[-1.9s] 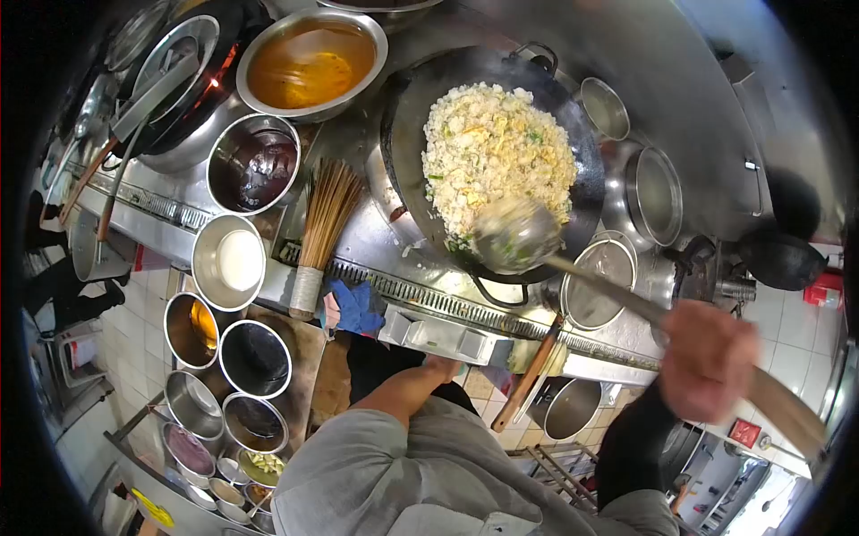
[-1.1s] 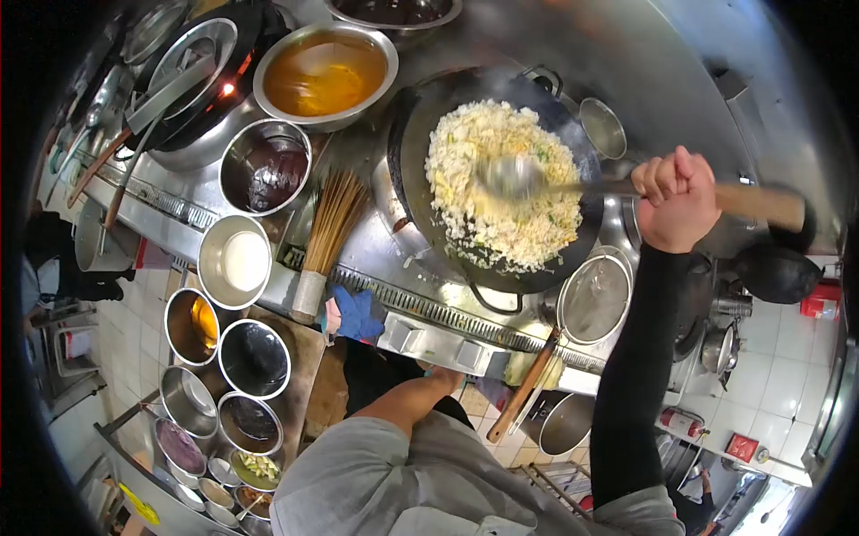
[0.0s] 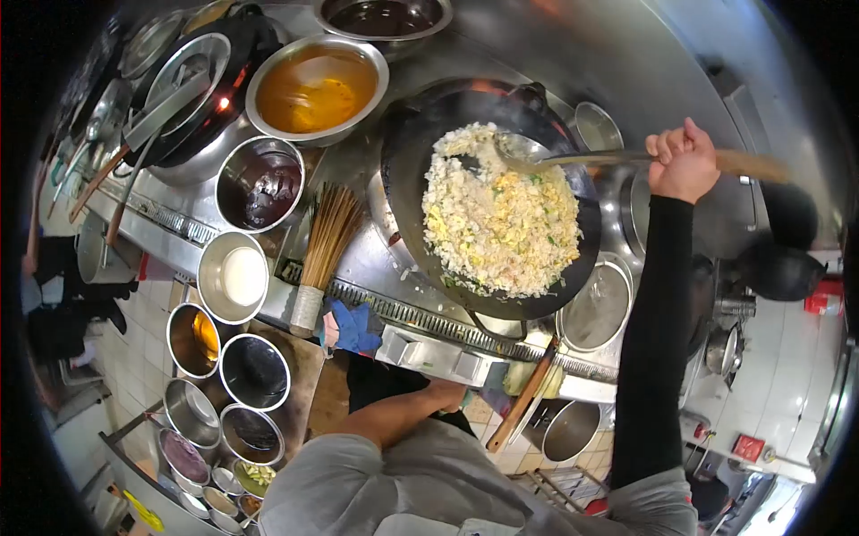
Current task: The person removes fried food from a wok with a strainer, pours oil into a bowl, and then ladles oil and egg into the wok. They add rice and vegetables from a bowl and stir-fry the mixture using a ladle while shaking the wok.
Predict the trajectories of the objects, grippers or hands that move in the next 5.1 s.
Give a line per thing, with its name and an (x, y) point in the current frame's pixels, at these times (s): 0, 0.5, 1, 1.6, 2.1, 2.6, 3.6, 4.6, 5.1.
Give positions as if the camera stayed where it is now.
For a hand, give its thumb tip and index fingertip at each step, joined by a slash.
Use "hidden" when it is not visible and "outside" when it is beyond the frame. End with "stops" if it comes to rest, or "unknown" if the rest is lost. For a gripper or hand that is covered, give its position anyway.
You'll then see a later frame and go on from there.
metal ladle with wooden handle: (631, 157) (685, 223) (668, 300) (653, 353) (647, 383) (631, 427) (679, 442) (649, 224) (691, 259)
black wok of fried rice: (493, 198) (493, 198) (499, 199) (489, 221) (463, 237) (479, 267) (493, 231) (501, 190) (500, 193)
teal cloth: (466, 398) (475, 350) (487, 334) (424, 370) (413, 394) (427, 426) (458, 375) (467, 314) (466, 314)
left hand: (452, 406)/(457, 388) (460, 307)/(487, 333) (502, 314)/(499, 318) (438, 361)/(436, 357) (425, 380)/(425, 373) (447, 409)/(448, 395) (469, 354)/(471, 364) (479, 295)/(477, 297) (478, 295)/(476, 297)
right hand: (698, 125)/(689, 126) (755, 190)/(747, 214) (731, 272)/(723, 292) (709, 341)/(684, 351) (676, 386)/(644, 404) (646, 457)/(622, 453) (661, 476)/(658, 469) (698, 142)/(699, 163) (747, 210)/(745, 237)

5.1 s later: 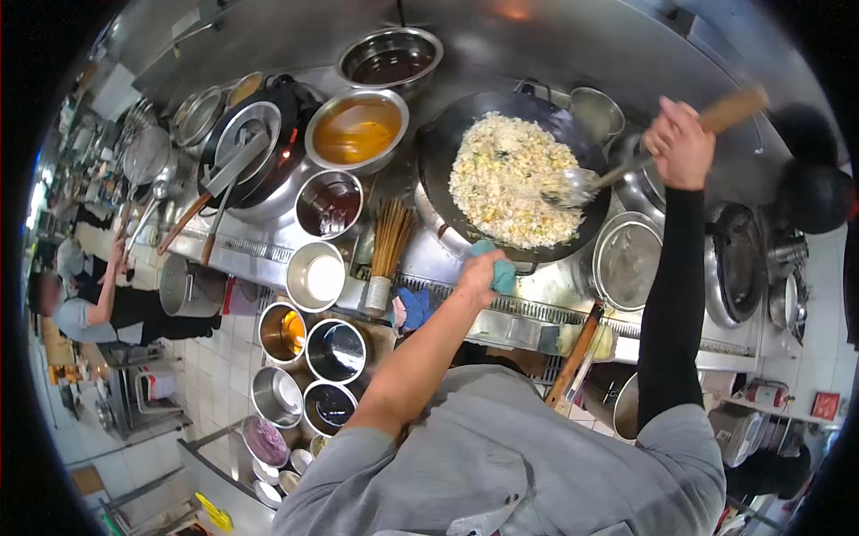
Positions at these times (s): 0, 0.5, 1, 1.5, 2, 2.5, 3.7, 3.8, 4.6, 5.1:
metal ladle with wooden handle: (638, 161) (584, 221) (586, 149) (575, 111) (639, 173) (567, 190) (621, 251) (624, 235) (583, 274) (570, 248)
black wok of fried rice: (515, 178) (508, 175) (507, 178) (510, 176) (514, 176) (512, 175) (525, 197) (519, 203) (521, 192) (521, 193)
teal cloth: (498, 269) (498, 268) (493, 268) (496, 267) (494, 268) (495, 267) (486, 289) (473, 313) (491, 291) (491, 298)
left hand: (504, 253)/(503, 255) (504, 253)/(502, 254) (502, 253)/(502, 257) (502, 252)/(502, 256) (502, 253)/(501, 256) (502, 252)/(501, 255) (489, 283)/(490, 287) (481, 302)/(482, 301) (499, 277)/(498, 280) (497, 288)/(499, 289)
right hand: (665, 102)/(676, 124) (586, 204)/(582, 220) (591, 106)/(593, 118) (591, 53)/(605, 78) (660, 124)/(670, 148) (557, 170)/(561, 187) (682, 236)/(668, 254) (678, 222)/(661, 237) (591, 244)/(578, 266) (566, 215)/(561, 241)

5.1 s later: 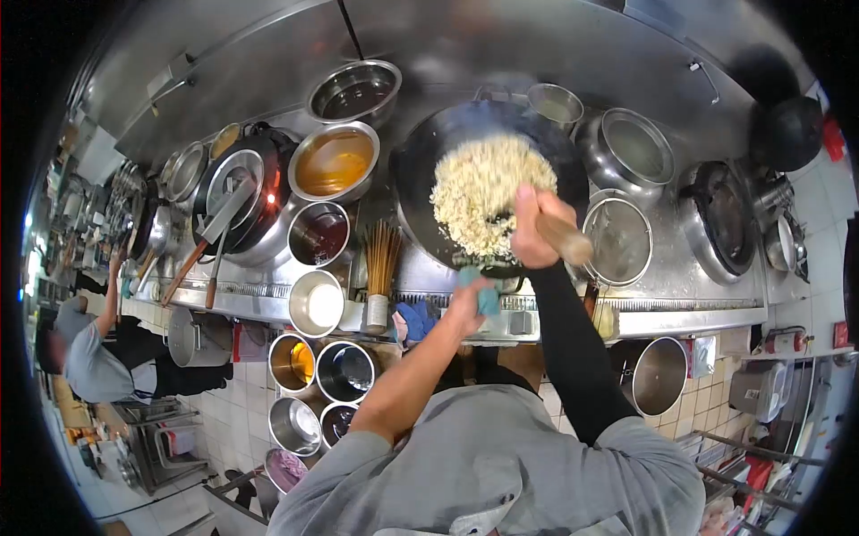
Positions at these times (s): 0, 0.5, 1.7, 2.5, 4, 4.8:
metal ladle with wooden handle: (533, 218) (532, 157) (541, 132) (540, 167) (504, 124) (504, 101)
black wok of fried rice: (491, 190) (481, 183) (485, 177) (478, 178) stops
teal cloth: (482, 293) (488, 269) stops
left hand: (486, 282)/(488, 283) (491, 251)/(491, 254) (488, 254)/(487, 254) stops
right hand: (522, 189)/(525, 214) (518, 135)/(538, 157) (554, 78)/(563, 94) (552, 140)/(560, 161) (514, 73)/(513, 84) (514, 52)/(516, 61)

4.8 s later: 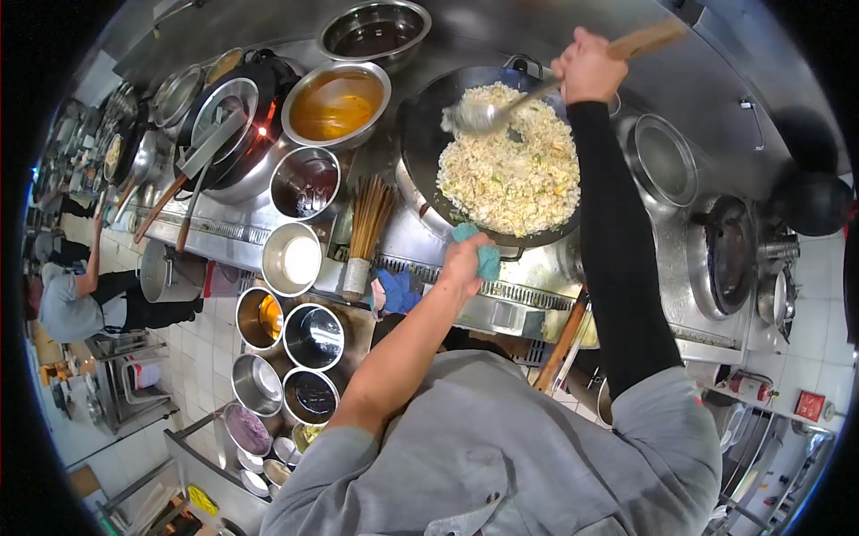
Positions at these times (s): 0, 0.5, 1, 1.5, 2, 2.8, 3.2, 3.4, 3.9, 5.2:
metal ladle with wooden handle: (553, 82) (587, 110) (589, 132) (595, 183) (643, 207) (564, 313) (563, 306) (525, 298) (536, 272) (617, 221)
black wok of fried rice: (497, 157) (505, 158) (503, 156) (496, 155) (496, 154) (490, 232) (492, 235) (507, 177) (510, 182) (500, 167)
teal cloth: (482, 255) (481, 255) (483, 254) (482, 253) (481, 252) (447, 363) (442, 366) (480, 279) (472, 291) (484, 276)
left hand: (487, 238)/(487, 238) (488, 240)/(486, 240) (493, 239)/(492, 243) (489, 238)/(489, 240) (490, 237)/(488, 237) (455, 341)/(457, 340) (452, 344)/(457, 338) (485, 276)/(488, 274) (480, 277)/(485, 280) (486, 256)/(492, 259)
right hand: (582, 31)/(582, 42) (627, 69)/(625, 72) (634, 101)/(634, 120) (620, 153)/(622, 180) (687, 172)/(687, 187) (576, 328)/(561, 333) (554, 314)/(549, 332) (519, 271)/(515, 293) (516, 255)/(521, 277) (600, 234)/(626, 254)

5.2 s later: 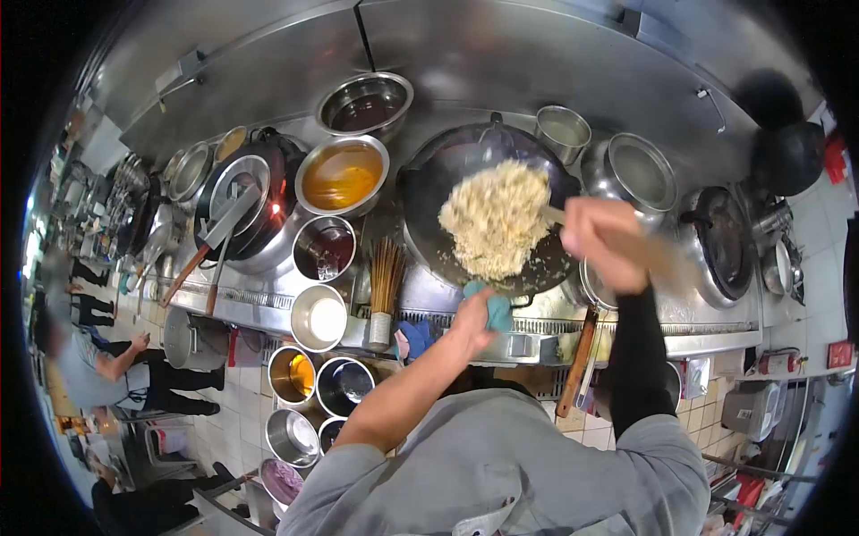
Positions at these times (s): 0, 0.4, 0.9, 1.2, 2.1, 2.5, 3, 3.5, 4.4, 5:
metal ladle with wooden handle: (577, 225) (530, 193) (528, 165) (513, 166) (538, 181) (544, 183) (534, 174) (563, 155) (575, 199) (612, 267)
black wok of fried rice: (491, 212) (488, 199) (486, 202) (487, 203) (485, 206) (482, 206) (484, 206) (486, 203) (501, 206) (509, 274)
teal cloth: (494, 308) (490, 297) (496, 293) (496, 293) (498, 292) (497, 291) (496, 291) (497, 291) (499, 294) (472, 398)
left hand: (492, 291)/(498, 292) (476, 267)/(490, 289) (500, 275)/(501, 278) (501, 275)/(500, 278) (502, 274)/(505, 276) (500, 273)/(501, 277) (500, 274)/(499, 276) (501, 275)/(499, 275) (502, 283)/(500, 284) (482, 378)/(480, 373)
right hand: (566, 238)/(592, 248) (524, 179)/(532, 193) (514, 129)/(531, 142) (499, 146)/(513, 160) (543, 149)/(554, 162) (542, 148)/(559, 170) (547, 135)/(560, 155) (584, 111)/(586, 122) (624, 164)/(623, 177) (672, 250)/(657, 278)

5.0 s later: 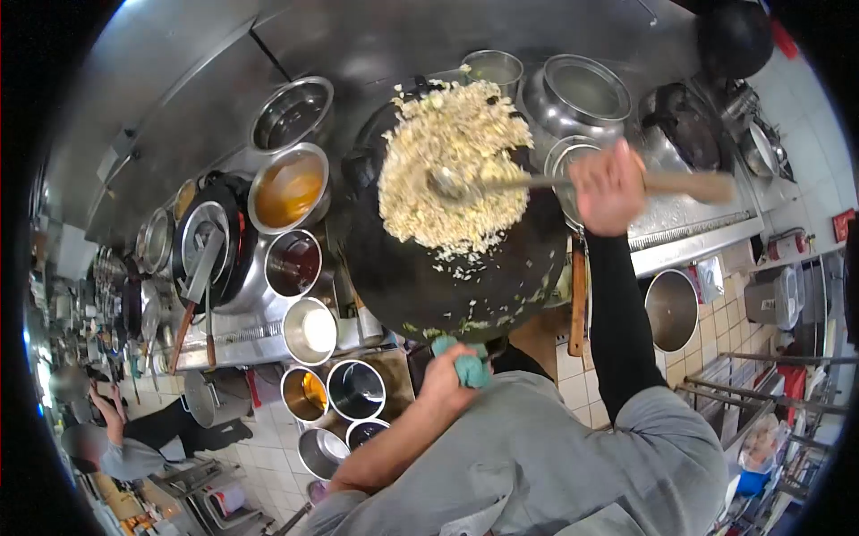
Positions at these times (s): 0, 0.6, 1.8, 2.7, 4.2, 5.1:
metal ladle with wooden handle: (564, 182) (534, 198) (505, 227) (491, 194) (496, 195) (491, 223)
black wok of fried rice: (455, 225) (446, 177) (448, 210) (434, 164) (434, 164) (428, 159)
teal cloth: (467, 364) (461, 269) (472, 334) (406, 322) (408, 324) (465, 247)
left hand: (471, 340)/(468, 336) (458, 250)/(462, 252) (467, 312)/(471, 313) (417, 314)/(391, 311) (414, 314)/(393, 313) (462, 231)/(464, 234)
right hand: (624, 144)/(618, 179) (543, 159)/(551, 188) (517, 254)/(519, 234) (534, 268)/(531, 222) (530, 245)/(527, 222) (544, 255)/(525, 251)

